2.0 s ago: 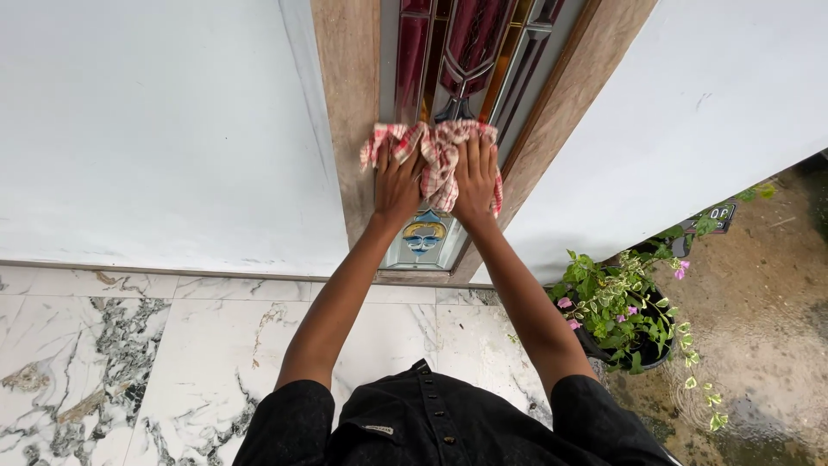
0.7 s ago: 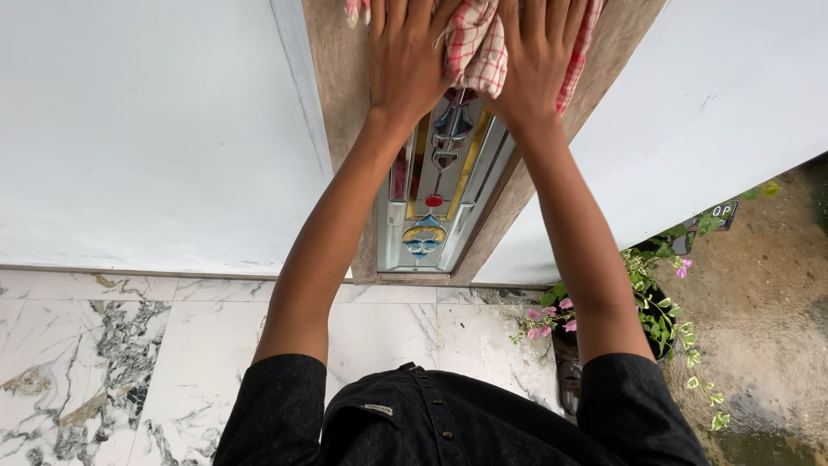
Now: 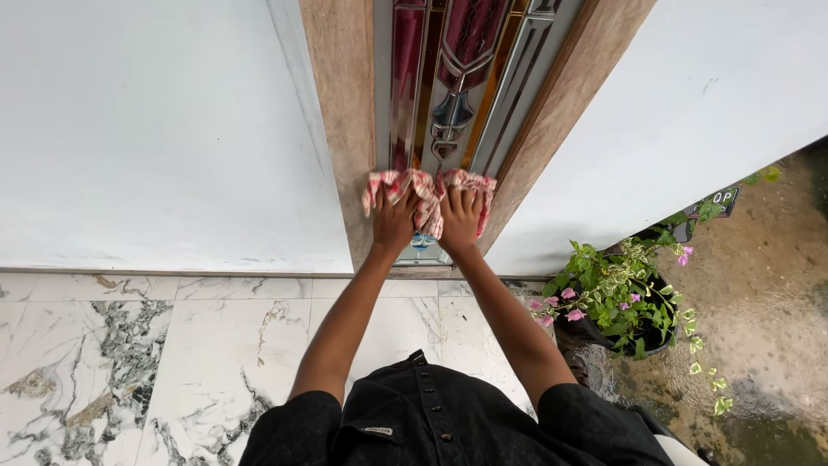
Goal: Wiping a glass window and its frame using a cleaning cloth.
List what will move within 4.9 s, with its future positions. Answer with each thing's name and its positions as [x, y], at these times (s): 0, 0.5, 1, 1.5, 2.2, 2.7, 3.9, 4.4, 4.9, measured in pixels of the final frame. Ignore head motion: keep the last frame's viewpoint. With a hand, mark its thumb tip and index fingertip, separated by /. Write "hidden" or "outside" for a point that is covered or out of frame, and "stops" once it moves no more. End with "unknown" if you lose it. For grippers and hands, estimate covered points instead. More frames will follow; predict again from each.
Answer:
red and white checkered cloth: [428, 198] [444, 123] [473, 46] [432, 177] [439, 139] [474, 34] [440, 158] [464, 37] [432, 159]
left hand: [417, 205]/[419, 191] [435, 138]/[435, 106] [449, 39]/[452, 2] [423, 180]/[423, 161] [426, 146]/[430, 120] [436, 33]/[444, 5] [439, 171]/[431, 147] unknown
right hand: [442, 214]/[446, 190] [437, 137]/[467, 99] [471, 36]/outside [437, 185]/[451, 160] [437, 146]/[467, 110] unknown

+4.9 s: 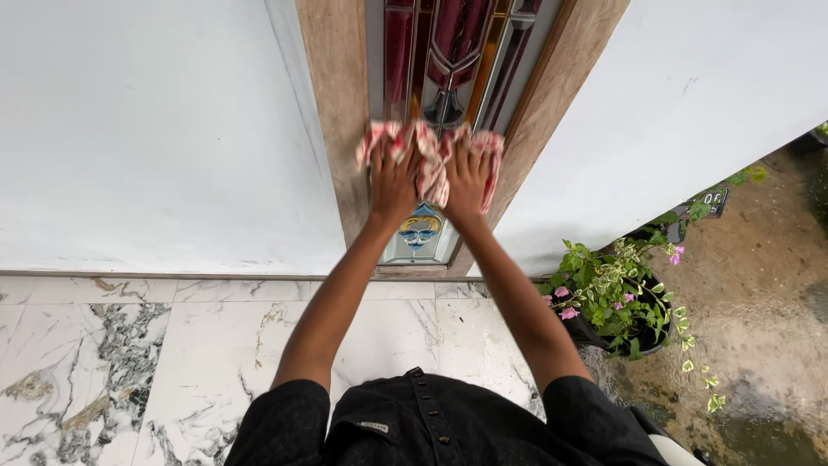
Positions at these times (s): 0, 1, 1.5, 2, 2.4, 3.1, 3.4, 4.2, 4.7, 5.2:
red and white checkered cloth: [432, 159] [461, 36] [469, 24] [436, 157] [426, 208] [469, 31] [457, 75] [425, 217] [434, 151] [465, 43]
left hand: [424, 173]/[422, 145] [461, 63]/[446, 22] [455, 42]/outside [430, 172]/[422, 142] [423, 223]/[414, 199] [468, 52]/[446, 4] [456, 100]/[436, 55] [417, 227]/[414, 208] [439, 169]/[426, 139] [447, 50]/[434, 28]
right hand: [425, 172]/[450, 140] [457, 51]/[487, 4] [471, 42]/outside [435, 167]/[457, 135] [429, 224]/[443, 189] [470, 47]/outside [461, 87]/[500, 44] [432, 235]/[442, 196] [432, 161]/[461, 126] unknown

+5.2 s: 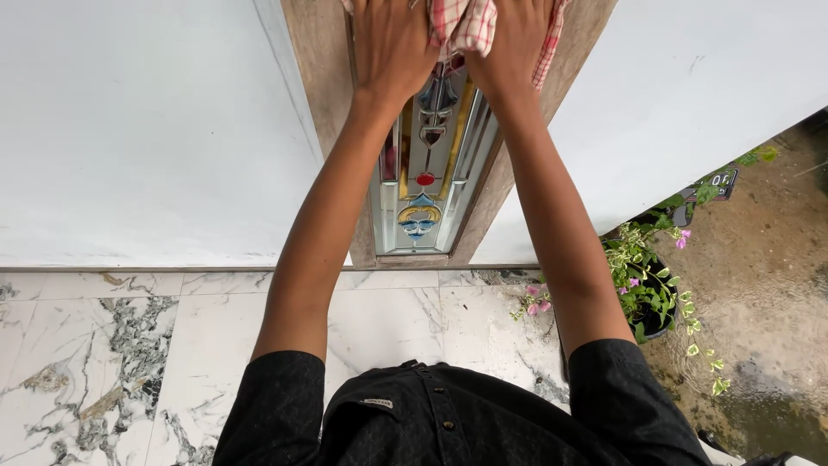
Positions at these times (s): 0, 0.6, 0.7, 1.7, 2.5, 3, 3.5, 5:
red and white checkered cloth: [461, 19] [422, 189] [425, 203] [408, 249] [85, 438] outside outside outside
left hand: [441, 28]/[427, 5] [412, 204]/[410, 175] [413, 219]/[408, 185] [404, 260]/[374, 235] [96, 443]/[34, 449] outside outside outside

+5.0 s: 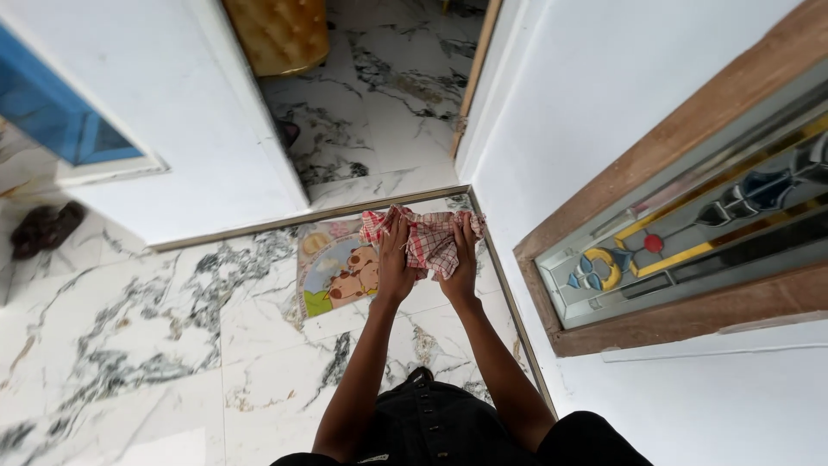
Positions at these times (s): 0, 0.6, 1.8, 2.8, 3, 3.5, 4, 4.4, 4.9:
red and white checkered cloth: [426, 237] [641, 256] [619, 255] [821, 158] [754, 191] [722, 208] [645, 245] outside outside
left hand: [419, 258]/[406, 214] [629, 252]/[644, 215] [604, 244]/[621, 232] [809, 173]/outside [745, 199]/[764, 177] [711, 213]/[737, 182] [637, 244]/[653, 225] outside unknown
right hand: [431, 254]/[455, 220] [627, 273]/[679, 273] [618, 287]/[651, 273] [814, 175]/outside [759, 202]/[803, 194] [717, 222]/[761, 226] [631, 253]/[678, 259] outside outside

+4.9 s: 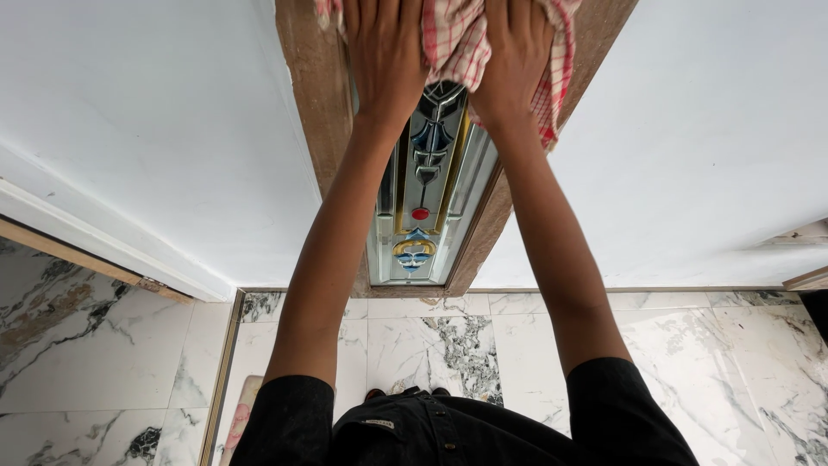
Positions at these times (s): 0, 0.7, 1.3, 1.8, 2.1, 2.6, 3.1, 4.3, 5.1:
red and white checkered cloth: [454, 32] [424, 166] [451, 44] [427, 142] [417, 220] [417, 225] [442, 54] [416, 230] [449, 55]
right hand: [470, 37]/outside [423, 186]/[442, 150] [489, 41]/outside [445, 151]/[455, 130] [441, 231]/[433, 208] [441, 236]/[432, 219] [476, 49]/outside [435, 234]/[433, 216] [480, 55]/[485, 18]

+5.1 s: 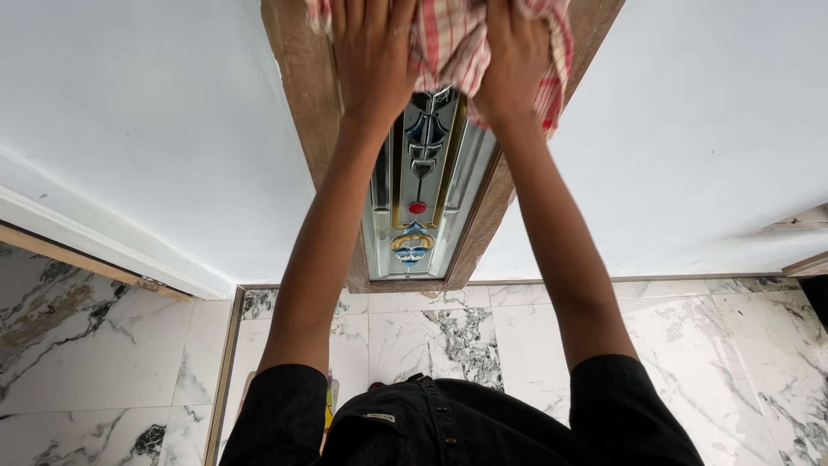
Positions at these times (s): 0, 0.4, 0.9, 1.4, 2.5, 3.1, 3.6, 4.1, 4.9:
red and white checkered cloth: [450, 36] [427, 138] [437, 88] [444, 47] [418, 203] [448, 46] [426, 160] [446, 69] [419, 190]
right hand: [483, 36]/outside [431, 149]/[461, 117] [444, 89]/[474, 59] [465, 47]/[484, 13] [424, 211]/[434, 190] [451, 51]/outside [427, 162]/[451, 129] [461, 56]/[475, 49] [425, 191]/[435, 172]

